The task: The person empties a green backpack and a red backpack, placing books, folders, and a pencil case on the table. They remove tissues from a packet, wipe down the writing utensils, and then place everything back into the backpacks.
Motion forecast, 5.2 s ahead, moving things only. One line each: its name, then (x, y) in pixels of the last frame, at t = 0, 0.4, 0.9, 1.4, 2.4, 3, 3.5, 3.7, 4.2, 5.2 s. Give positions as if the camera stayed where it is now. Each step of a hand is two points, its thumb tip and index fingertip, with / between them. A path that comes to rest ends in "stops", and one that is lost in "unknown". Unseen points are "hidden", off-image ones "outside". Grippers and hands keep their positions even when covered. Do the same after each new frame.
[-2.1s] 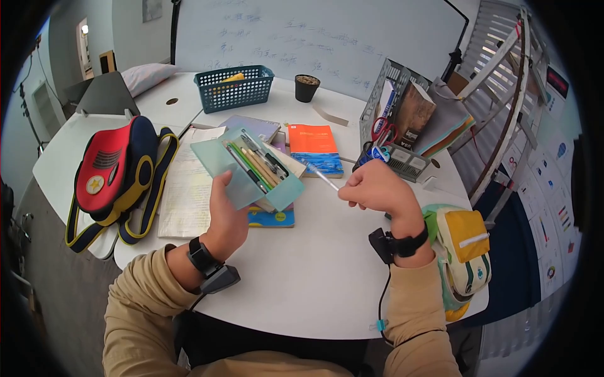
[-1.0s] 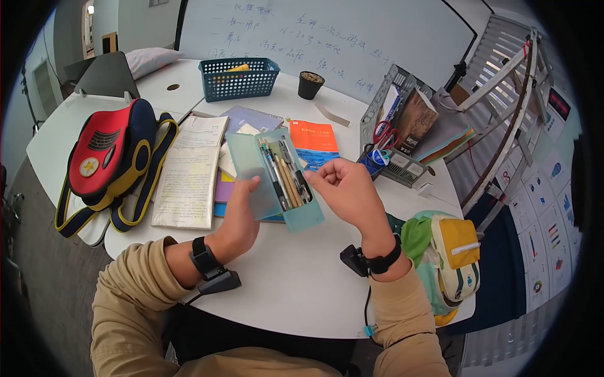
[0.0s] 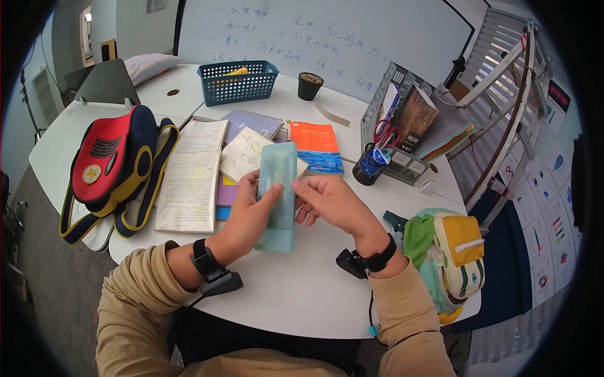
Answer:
translucent teal pencil case: (277, 196) (279, 198) (281, 198) (291, 195) (318, 179) (332, 184) (316, 177) (318, 178) (316, 176) (312, 173)
left hand: (279, 184)/(266, 175) (284, 189)/(266, 175) (286, 190)/(266, 177) (283, 192)/(274, 181) (294, 206)/(288, 181) (302, 211)/(303, 184) (300, 210)/(302, 189) (300, 211)/(301, 188) (301, 210)/(302, 191) (295, 202)/(298, 185)
right hand: (295, 182)/(293, 200) (294, 188)/(296, 205) (296, 185)/(298, 204) (305, 184)/(299, 195) (320, 214)/(312, 208) (318, 219)/(316, 205) (321, 213)/(319, 199) (321, 214)/(319, 199) (323, 214)/(320, 199) (317, 224)/(317, 201)

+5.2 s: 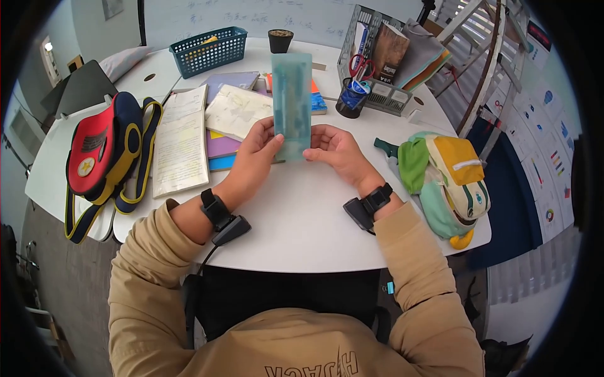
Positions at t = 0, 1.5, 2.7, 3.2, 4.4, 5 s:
translucent teal pencil case: (292, 106) (314, 140) (353, 143) (357, 147) (365, 145) (365, 145)
worn cream paperback: (240, 111) (240, 111) (240, 111) (240, 111) (257, 118) (264, 112)
left hand: (281, 134)/(282, 121) (302, 158)/(301, 154) (295, 165)/(298, 159) (292, 165)/(296, 161) (179, 141)/(208, 123) (192, 146)/(194, 128)
right hand: (306, 153)/(302, 132) (330, 119)/(320, 127) (346, 151)/(365, 130) (327, 132)/(346, 113) (287, 112)/(284, 112) (301, 105)/(296, 101)

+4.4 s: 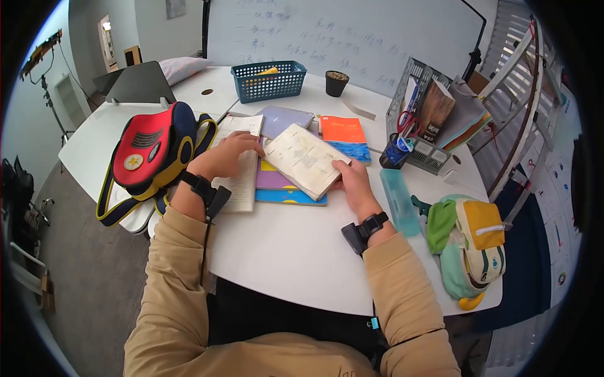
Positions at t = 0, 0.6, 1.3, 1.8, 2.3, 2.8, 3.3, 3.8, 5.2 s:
worn cream paperback: (307, 160) (314, 155) (331, 142) (340, 141) (311, 129) (291, 145) (295, 154) (302, 134) (324, 127)
worn yellowed booklet: (237, 190) (237, 190) (280, 121) (299, 125) (269, 121) (252, 128) (292, 156) (300, 136) (321, 130)
left hand: (232, 165)/(262, 155) (243, 174)/(247, 157) (260, 133)/(264, 123) (284, 141)/(286, 126) (245, 116)/(261, 111) (249, 117)/(252, 97) (281, 164)/(257, 151) (284, 137)/(276, 127) (229, 148)/(219, 139)
right hand: (335, 161)/(332, 159) (349, 156)/(345, 151) (349, 155)/(346, 148) (334, 155)/(344, 145) (310, 173)/(311, 162) (323, 158)/(322, 152) (324, 161)/(324, 157) (318, 169)/(326, 159) (332, 152)/(339, 143)

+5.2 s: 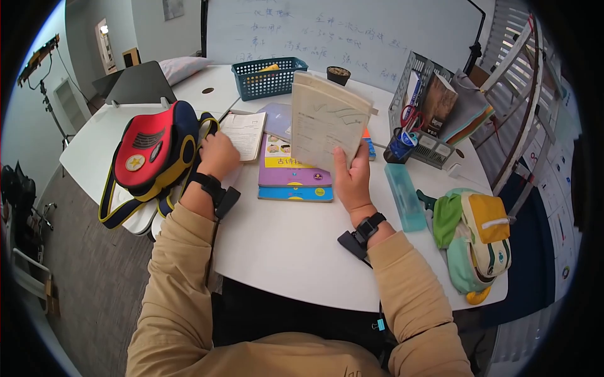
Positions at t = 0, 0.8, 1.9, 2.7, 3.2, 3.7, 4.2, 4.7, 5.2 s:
worn cream paperback: (328, 123) (331, 131) (353, 129) (336, 133) (318, 143) (315, 137) (327, 131) stops
worn yellowed booklet: (327, 124) (331, 132) (352, 130) (335, 134) (318, 144) (314, 138) (326, 132) stops
coverless printed book: (241, 135) (247, 98) (287, 129) (282, 133) (297, 135) (302, 127) (318, 123) hidden hidden
translucent white folder: (232, 175) (232, 175) (232, 175) (232, 175) (232, 175) (232, 175) (239, 150) (244, 93) (264, 100)
left hand: (232, 146)/(221, 137) (227, 118)/(224, 109) (273, 132)/(272, 121) (287, 130)/(290, 119) (303, 159)/(302, 137) (273, 125)/(280, 132) (251, 162)/(229, 151) (234, 108)/(232, 106) (234, 99)/(238, 96)
right hand: (337, 148)/(343, 138) (347, 144)/(348, 137) (370, 144)/(370, 132) (356, 143)/(350, 133) (336, 149)/(344, 134) (326, 152)/(334, 141) (337, 148)/(346, 139) stops

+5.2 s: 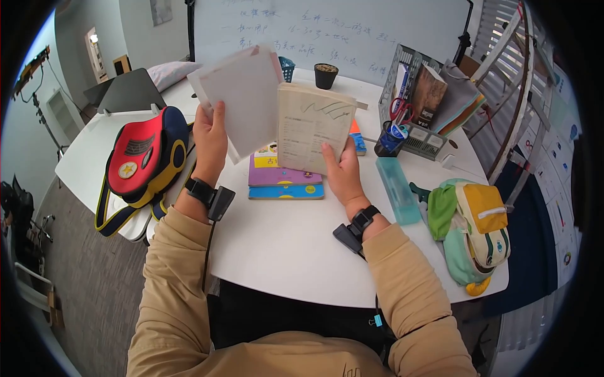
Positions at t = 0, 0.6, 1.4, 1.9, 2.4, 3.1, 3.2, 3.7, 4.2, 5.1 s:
worn cream paperback: (314, 129) (303, 136) (291, 139) (295, 137) (294, 135) (292, 137) (289, 132) (220, 108) (220, 110) (244, 123)
worn yellowed booklet: (313, 130) (302, 137) (291, 140) (294, 138) (294, 136) (292, 138) (289, 133) (220, 108) (220, 110) (244, 123)
translucent white folder: (241, 101) (282, 108) (298, 101) (305, 96) (307, 94) (326, 121) (319, 118) (254, 91) (255, 93) hidden
orange and blue book: (357, 137) (357, 137) (357, 137) (357, 137) (357, 137) (357, 137) (357, 137) (331, 129) (334, 133) (259, 107)
left hand: (220, 101)/(224, 98) (252, 116)/(265, 113) (288, 149)/(283, 126) (290, 152)/(285, 135) (287, 160)/(288, 144) (282, 143)/(283, 134) (278, 137)/(279, 127) (215, 113)/(213, 107) (216, 114)/(214, 109) (253, 123)/(257, 118)
right hand: (325, 144)/(330, 136) (319, 146)/(324, 135) (306, 157)/(322, 142) (306, 157)/(321, 133) (307, 162)/(320, 142) (313, 152)/(314, 141) (316, 145)/(315, 143) (342, 143)/(364, 141) (342, 149)/(357, 144) (306, 125)/(312, 110)

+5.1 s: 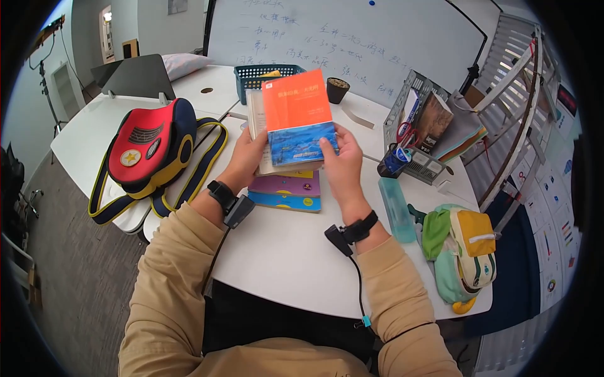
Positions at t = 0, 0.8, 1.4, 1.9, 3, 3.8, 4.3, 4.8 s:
translucent white folder: hidden (308, 95) (301, 76) (303, 67) hidden hidden hidden hidden
orange and blue book: (299, 119) (305, 147) (303, 131) (295, 115) (173, 218) (161, 199) (170, 178) (168, 199)
red and navy backpack: (151, 147) (151, 147) (151, 147) (151, 147) (168, 175) (180, 167) (183, 169) (175, 169)
left hand: (269, 129)/(271, 125) (286, 155)/(286, 136) (290, 151)/(289, 135) (297, 138)/(300, 123) (163, 111)/(163, 105) (170, 113)/(169, 103) (174, 116)/(173, 113) (155, 105)/(157, 98)
right hand: (322, 138)/(329, 125) (304, 164)/(319, 147) (319, 155)/(324, 145) (314, 150)/(318, 136) (256, 175)/(249, 169) (174, 179)/(178, 170) (176, 170)/(185, 162) (186, 182)/(190, 185)

